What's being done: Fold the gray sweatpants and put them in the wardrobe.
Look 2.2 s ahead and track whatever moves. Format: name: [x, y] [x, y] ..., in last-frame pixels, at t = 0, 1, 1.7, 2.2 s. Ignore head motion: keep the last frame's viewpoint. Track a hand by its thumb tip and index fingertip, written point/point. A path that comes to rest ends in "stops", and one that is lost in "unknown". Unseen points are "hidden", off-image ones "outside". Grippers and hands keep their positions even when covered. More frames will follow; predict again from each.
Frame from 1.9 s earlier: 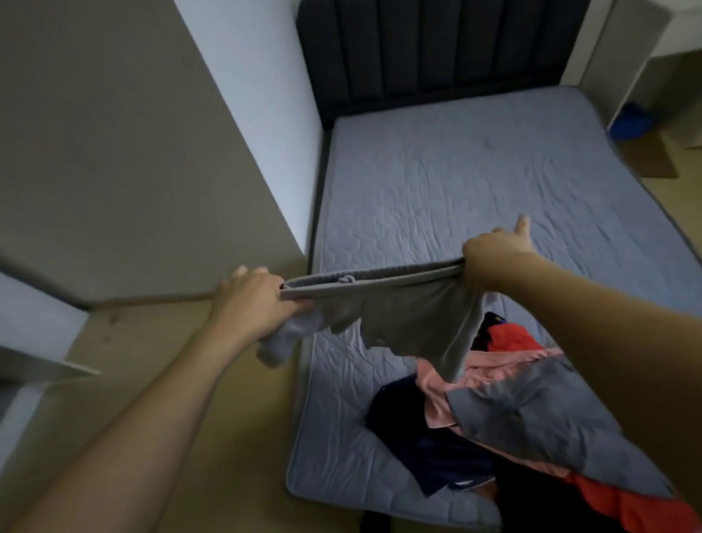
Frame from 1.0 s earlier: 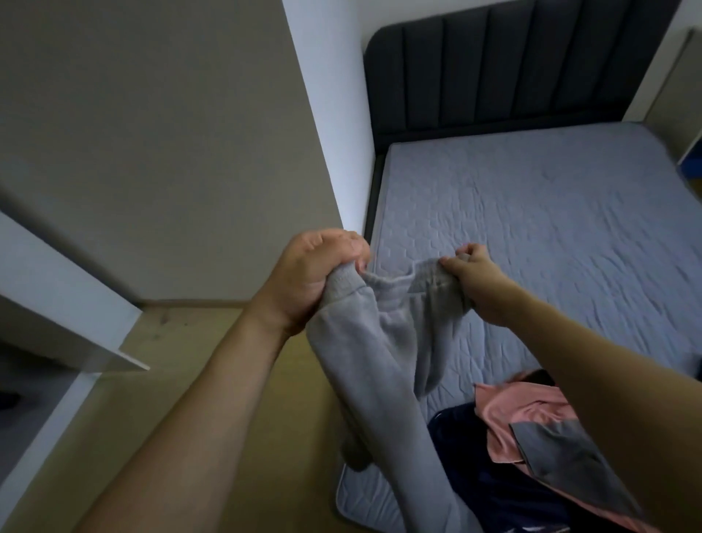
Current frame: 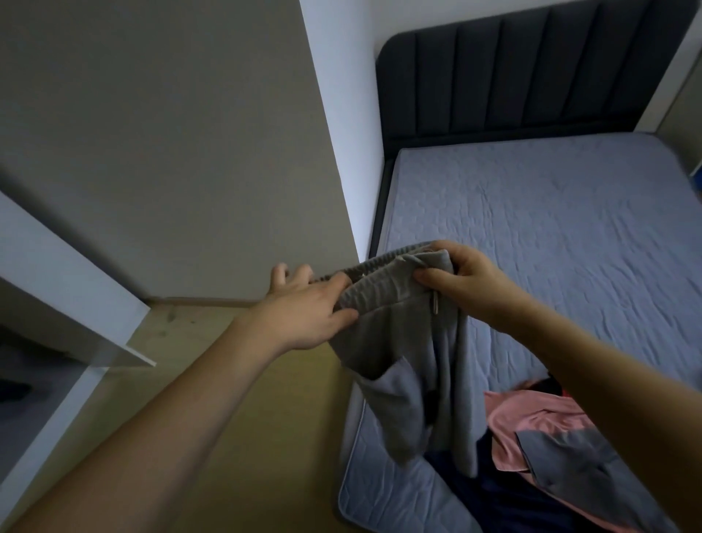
light gray sweat shorts: [406, 346] [418, 276] [421, 435] [417, 440]
left hand: [357, 307]/[346, 291] [373, 254]/[382, 231] [408, 486]/[406, 464] [410, 469]/[408, 459]
right hand: [416, 269]/[410, 267] [448, 241]/[445, 225] [454, 458]/[448, 450] [455, 462]/[447, 458]

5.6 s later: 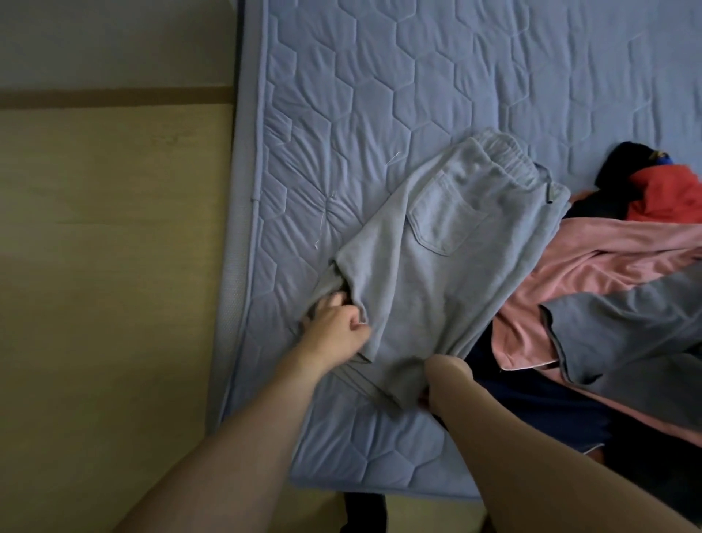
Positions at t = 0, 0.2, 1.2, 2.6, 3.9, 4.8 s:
light gray sweat shorts: [444, 269] [427, 268] [424, 265] [434, 276] [401, 262] [431, 265]
left hand: [363, 324]/[348, 333] [283, 294]/[278, 301] [305, 240]/[301, 241] [358, 308]/[341, 301] [304, 193]/[300, 208] [325, 274]/[315, 280]
right hand: [435, 366]/[426, 367] [427, 378]/[414, 392] [421, 351]/[420, 371] [368, 245]/[347, 234] [386, 160]/[390, 169] [397, 267]/[377, 234]

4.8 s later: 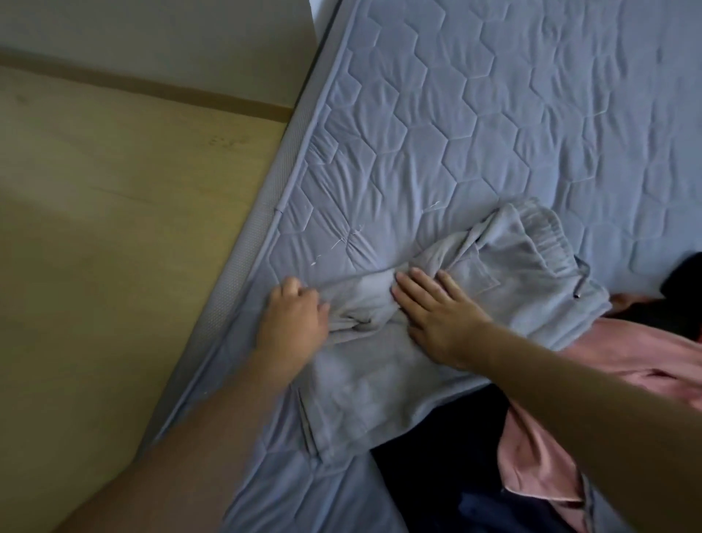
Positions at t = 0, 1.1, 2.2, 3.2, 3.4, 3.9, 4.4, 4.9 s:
light gray sweat shorts: [444, 330] [404, 361] [409, 312] hidden hidden hidden hidden hidden
left hand: [324, 306]/[312, 309] [332, 368]/[304, 386] [388, 217]/[372, 236] unknown
right hand: [405, 321]/[393, 278] [397, 430]/[388, 424] [475, 263]/[455, 281] unknown

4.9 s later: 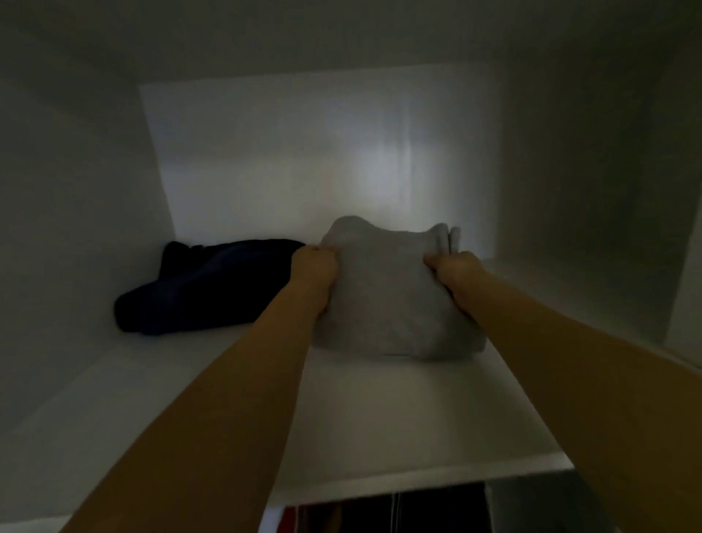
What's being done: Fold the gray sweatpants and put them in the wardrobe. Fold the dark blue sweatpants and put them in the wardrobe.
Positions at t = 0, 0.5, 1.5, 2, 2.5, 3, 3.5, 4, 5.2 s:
light gray sweat shorts: [389, 291] [387, 287] [343, 276] stops
left hand: [327, 248]/[326, 256] [333, 277]/[327, 277] [390, 244]/[380, 241] [602, 351]/[575, 315] unknown
right hand: [424, 256]/[436, 264] [412, 263]/[415, 273] [447, 263]/[460, 249] outside unknown

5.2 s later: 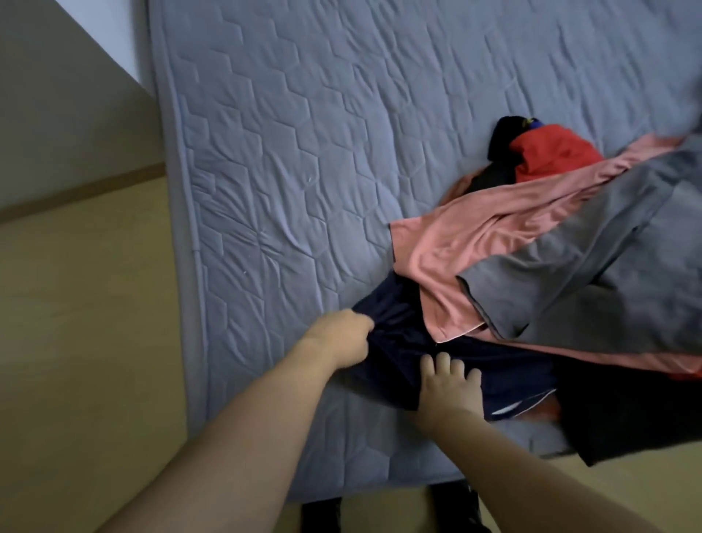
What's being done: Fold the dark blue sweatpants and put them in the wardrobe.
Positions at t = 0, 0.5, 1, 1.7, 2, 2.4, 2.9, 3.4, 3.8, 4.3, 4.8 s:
navy sweatpants with white side stripes: [428, 357] [457, 316] hidden hidden hidden hidden hidden hidden hidden hidden hidden
left hand: [354, 335]/[362, 332] outside/[102, 119] unknown
right hand: [417, 398]/[428, 355] [446, 210]/[467, 207] unknown

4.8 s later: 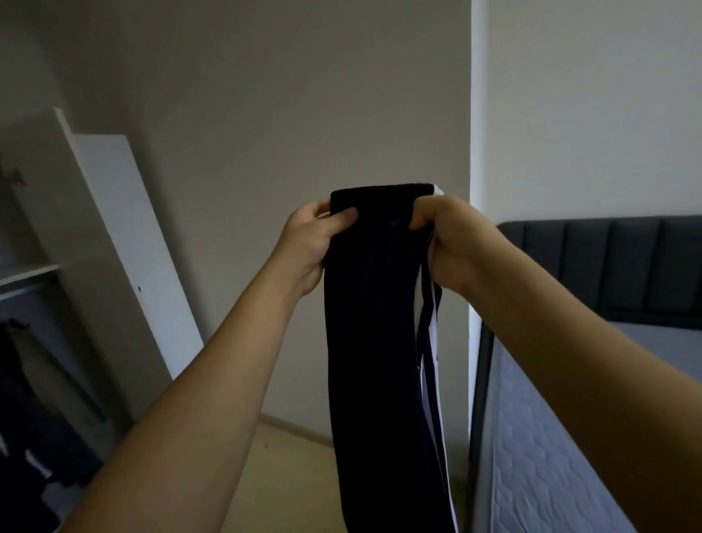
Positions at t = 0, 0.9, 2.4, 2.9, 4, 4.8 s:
navy sweatpants with white side stripes: [384, 363] outside outside outside outside outside
left hand: [357, 211]/[351, 204] outside outside outside outside outside
right hand: [410, 235]/[391, 221] outside outside outside outside outside

